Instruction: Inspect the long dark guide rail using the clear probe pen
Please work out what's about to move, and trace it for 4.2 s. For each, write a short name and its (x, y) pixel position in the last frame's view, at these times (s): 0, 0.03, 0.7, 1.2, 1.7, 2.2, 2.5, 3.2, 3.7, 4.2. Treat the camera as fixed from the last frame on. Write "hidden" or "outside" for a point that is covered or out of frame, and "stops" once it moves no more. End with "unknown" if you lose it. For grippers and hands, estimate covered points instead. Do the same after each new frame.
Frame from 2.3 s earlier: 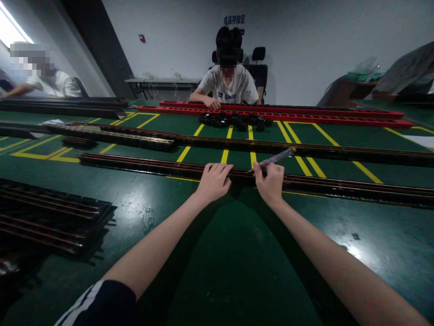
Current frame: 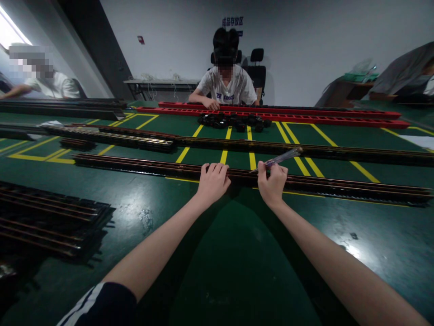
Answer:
long dark guide rail: (239, 177) (239, 177) (239, 178) (238, 178) (235, 177) (229, 176) (229, 176) (229, 176) (230, 177) (225, 176)

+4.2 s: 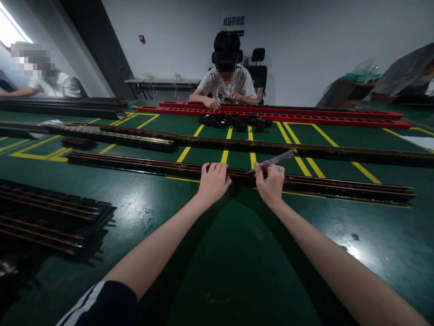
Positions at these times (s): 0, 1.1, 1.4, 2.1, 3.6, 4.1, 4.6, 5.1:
long dark guide rail: (226, 176) (224, 175) (222, 175) (221, 175) (218, 174) stops

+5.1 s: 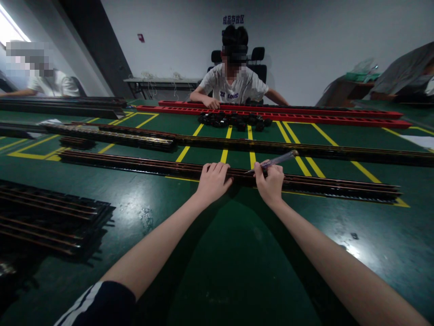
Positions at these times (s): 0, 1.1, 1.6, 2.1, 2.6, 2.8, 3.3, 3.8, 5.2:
long dark guide rail: (216, 174) (211, 173) (212, 173) (211, 173) (211, 173) (211, 173) (210, 173) (206, 172) (202, 171)

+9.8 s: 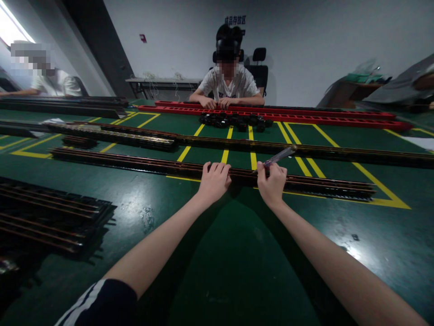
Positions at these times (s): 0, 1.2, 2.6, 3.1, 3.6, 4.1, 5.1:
long dark guide rail: (200, 171) (197, 171) (190, 170) (188, 170) (189, 169) (186, 169) (181, 168)

